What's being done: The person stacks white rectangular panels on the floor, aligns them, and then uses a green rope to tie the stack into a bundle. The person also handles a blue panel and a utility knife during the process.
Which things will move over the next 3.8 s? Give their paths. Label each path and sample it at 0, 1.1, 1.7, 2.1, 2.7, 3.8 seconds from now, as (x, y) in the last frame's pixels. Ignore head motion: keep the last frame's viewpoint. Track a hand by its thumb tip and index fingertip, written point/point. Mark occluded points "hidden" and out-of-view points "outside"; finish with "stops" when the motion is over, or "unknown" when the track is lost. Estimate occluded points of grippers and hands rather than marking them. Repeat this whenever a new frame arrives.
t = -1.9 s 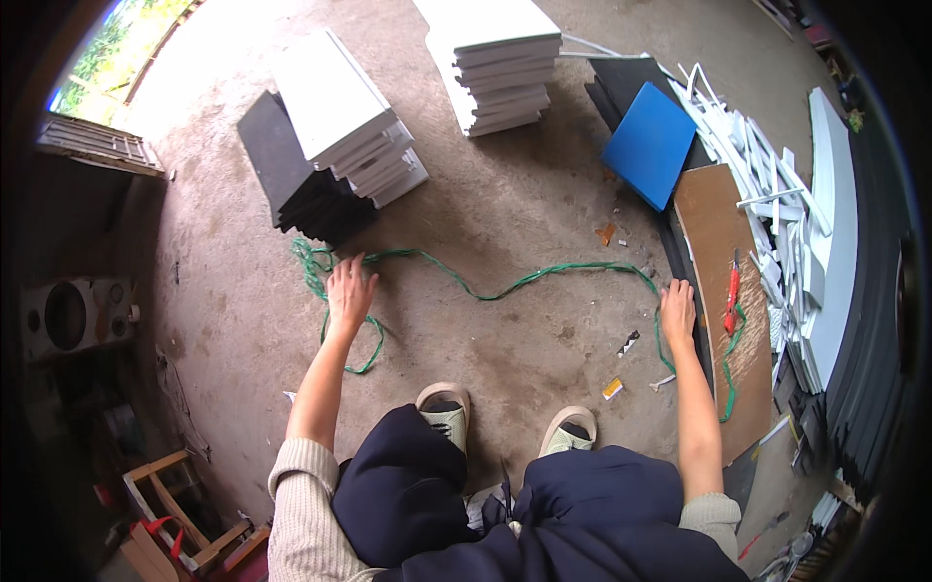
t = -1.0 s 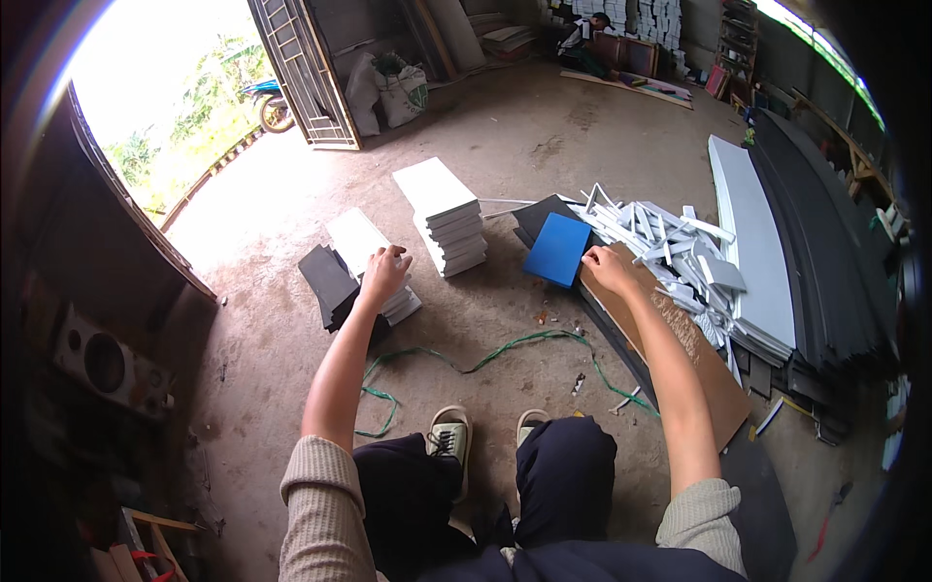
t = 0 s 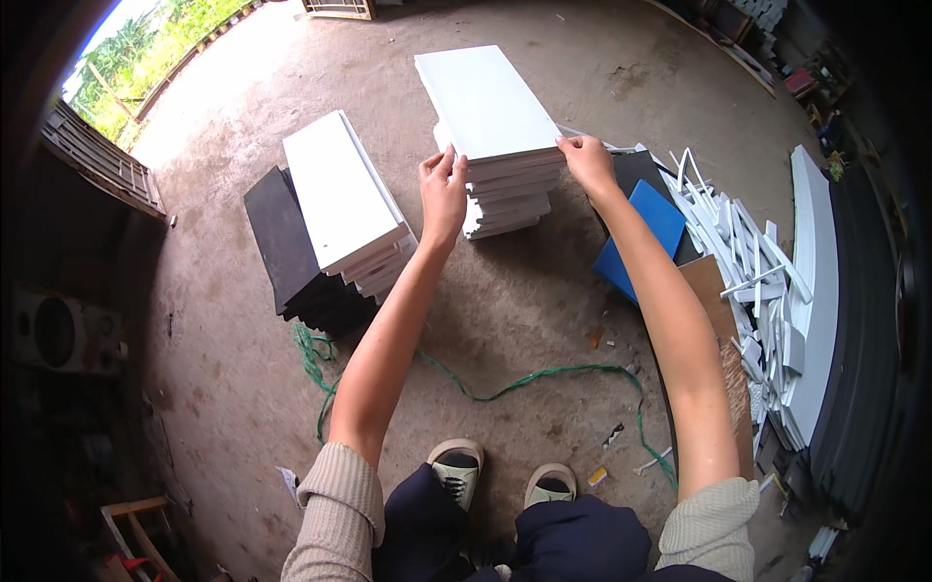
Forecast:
bunch of white panels: (488, 105) (490, 119) (554, 318) (540, 307) (541, 283) (522, 380)
left hand: (460, 155)/(451, 146) (473, 157)/(437, 152) (482, 310)/(459, 284) (514, 333)/(483, 270) (518, 329)/(508, 281) (475, 170)/(454, 159)
right hand: (557, 138)/(562, 149) (551, 132)/(555, 146) (582, 357)/(598, 320) (579, 356)/(601, 314) (556, 334)/(571, 294) (557, 149)/(570, 146)

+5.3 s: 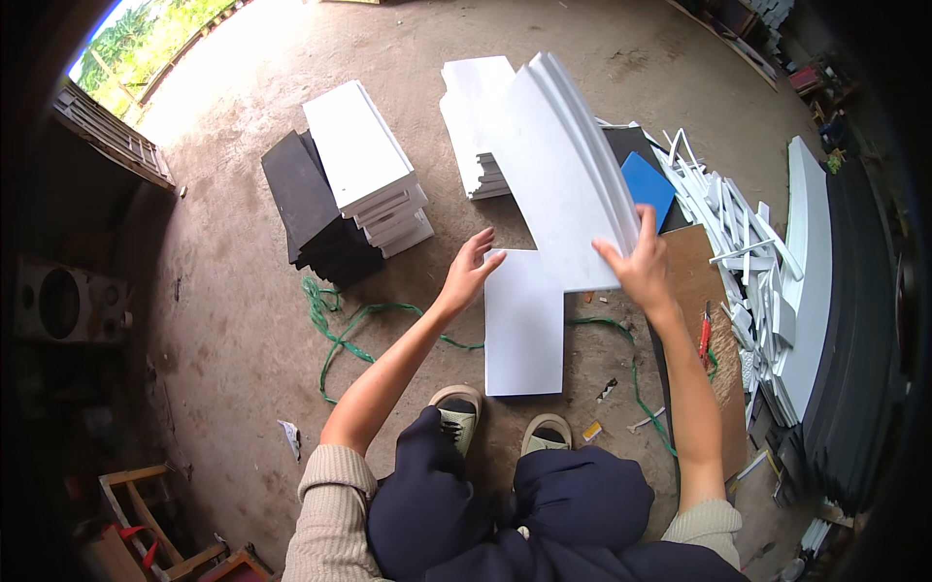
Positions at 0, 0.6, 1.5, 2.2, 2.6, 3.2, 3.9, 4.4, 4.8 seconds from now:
bunch of white panels: (565, 175) (542, 298) (529, 258) (533, 316) (524, 319) (520, 333) stops
bunch of white panels: (475, 109) (475, 109) (475, 109) (475, 109) (475, 109) (475, 109) (501, 118) stops
left hand: (499, 253)/(486, 228) (490, 292)/(452, 263) (508, 295)/(494, 247) (510, 336)/(493, 298) (501, 345)/(486, 304) (466, 181)/(459, 177) (469, 141)/(462, 152) (487, 143)/(458, 155) (475, 144)/(470, 153)
right hand: (594, 240)/(626, 211) (572, 345)/(596, 315) (552, 292)/(570, 259) (555, 322)/(567, 308) (541, 325)/(563, 311) (551, 168)/(554, 178) (536, 119)/(538, 137) (530, 130)/(535, 147) (524, 130)/(519, 146)

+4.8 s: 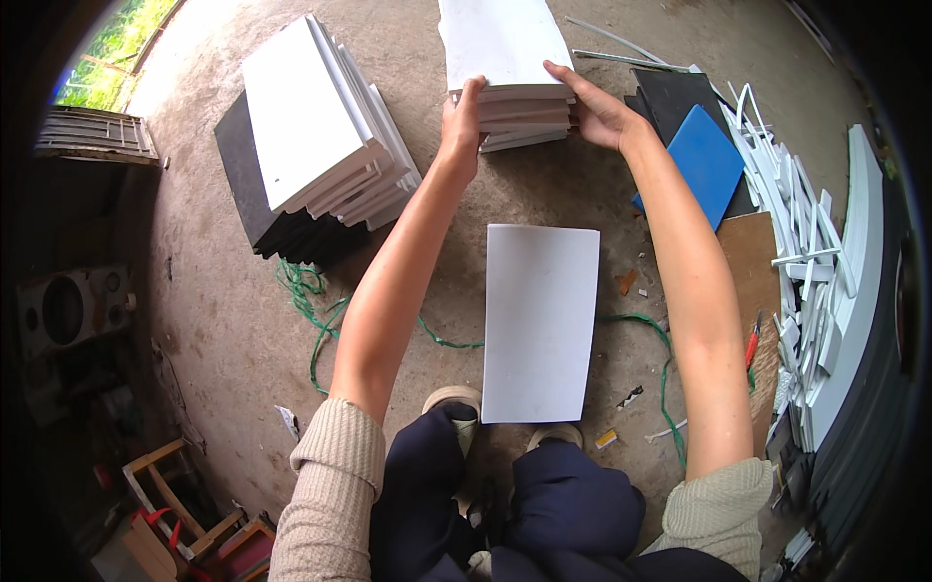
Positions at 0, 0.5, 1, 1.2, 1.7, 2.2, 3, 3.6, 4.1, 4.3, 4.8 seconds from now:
bunch of white panels: (505, 49) (627, 61) (611, 94) (599, 101) (599, 105) stops
bunch of white panels: hidden (502, 68) (502, 68) (495, 68) (493, 72) (507, 70) (520, 79) (690, 228) (554, 336) (544, 347) (544, 350)
left hand: (479, 82)/(475, 92) (572, 135)/(538, 92) (513, 136)/(511, 105) (495, 121)/(479, 100) (466, 106)/(448, 132) (491, 96)/(480, 110) (491, 137)/(456, 133) (554, 426)/(540, 245) (589, 395)/(433, 230) (587, 397)/(426, 292) (560, 357)/(488, 295)
right hand: (552, 63)/(545, 83) (666, 106)/(674, 93) (651, 140)/(656, 127) (638, 140)/(636, 133) (568, 123)/(573, 98) (554, 129)/(564, 100) (559, 88)/(560, 90) (743, 315)/(708, 234) (612, 386)/(681, 275) (586, 331)/(608, 269) (571, 343)/(584, 309)

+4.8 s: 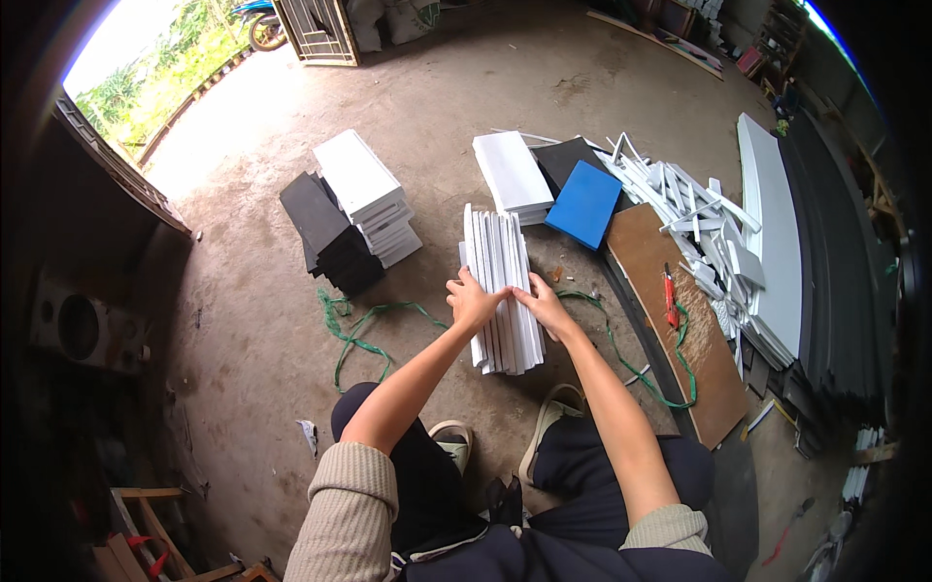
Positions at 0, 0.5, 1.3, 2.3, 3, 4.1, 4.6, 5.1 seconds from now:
bunch of white panels: (501, 291) (492, 291) (430, 290) (414, 276) (502, 260) (514, 273) (532, 282) (495, 299)
left hand: (510, 290)/(463, 268) (488, 286)/(449, 267) (419, 275)/(388, 272) (388, 262)/(371, 257) (492, 244)/(475, 241) (453, 256)/(429, 265) (481, 277)/(461, 274) (495, 299)/(448, 274)
right hand: (517, 288)/(523, 276) (504, 293)/(528, 273) (517, 276)/(552, 242) (456, 254)/(487, 239) (506, 252)/(511, 222) (516, 277)/(538, 232) (542, 279)/(555, 268) (510, 302)/(535, 275)

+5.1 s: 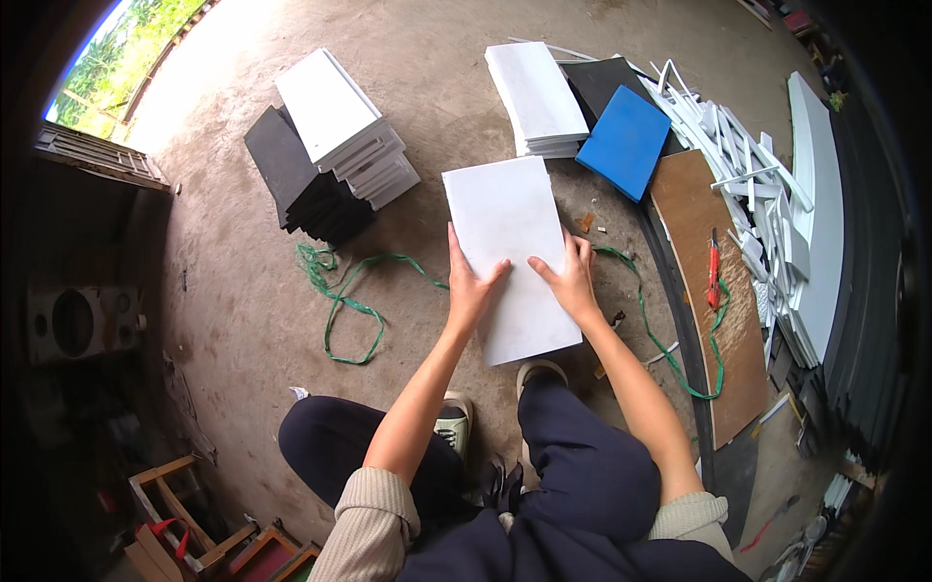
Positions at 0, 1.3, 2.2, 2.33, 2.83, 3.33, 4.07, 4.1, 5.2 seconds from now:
bunch of white panels: (536, 96) (534, 91) (542, 84) (532, 89) (514, 75) (534, 60) (586, 218) (562, 217) (505, 252)
left hand: (510, 262)/(451, 224) (518, 133)/(509, 138) (513, 109)/(510, 118) (501, 118)/(503, 127) (460, 101)/(460, 108) (471, 92)/(471, 97) (519, 191)/(476, 162) (480, 183)/(442, 165) (492, 253)/(467, 230)
right hand: (530, 263)/(563, 228) (565, 119)/(572, 121) (573, 107)/(573, 110) (574, 117)/(571, 111) (549, 128)/(566, 124) (569, 99)/(575, 93) (605, 204)/(667, 137) (586, 209)/(647, 141) (537, 249)/(566, 233)

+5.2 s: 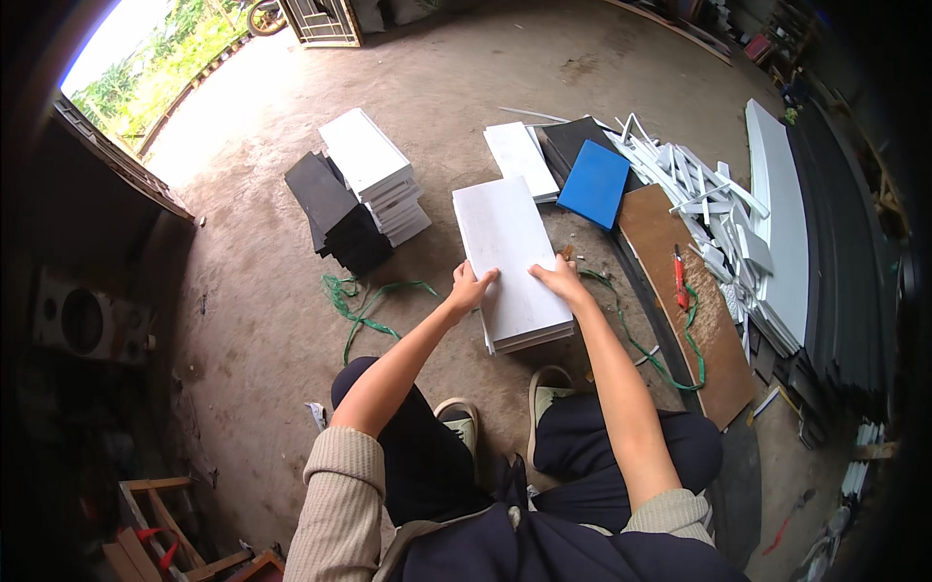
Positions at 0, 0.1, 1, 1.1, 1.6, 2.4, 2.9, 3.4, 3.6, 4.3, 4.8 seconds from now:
bunch of white panels: (511, 262) (520, 262) (530, 271) (530, 271) (530, 271) (536, 273) (554, 265) (535, 283) (534, 287) (540, 234) (530, 252)
left hand: (500, 273)/(479, 259) (505, 271)/(490, 258) (518, 273)/(479, 238) (520, 274)/(485, 240) (494, 258)/(468, 230) (500, 293)/(504, 306) (528, 281)/(512, 281) (512, 305)/(470, 285) (506, 300)/(464, 282) (502, 292)/(457, 254) (498, 304)/(458, 275)
right hand: (534, 271)/(557, 261) (537, 270)/(555, 261) (627, 276)/(632, 259) (674, 272)/(681, 257) (578, 269)/(583, 249) unknown

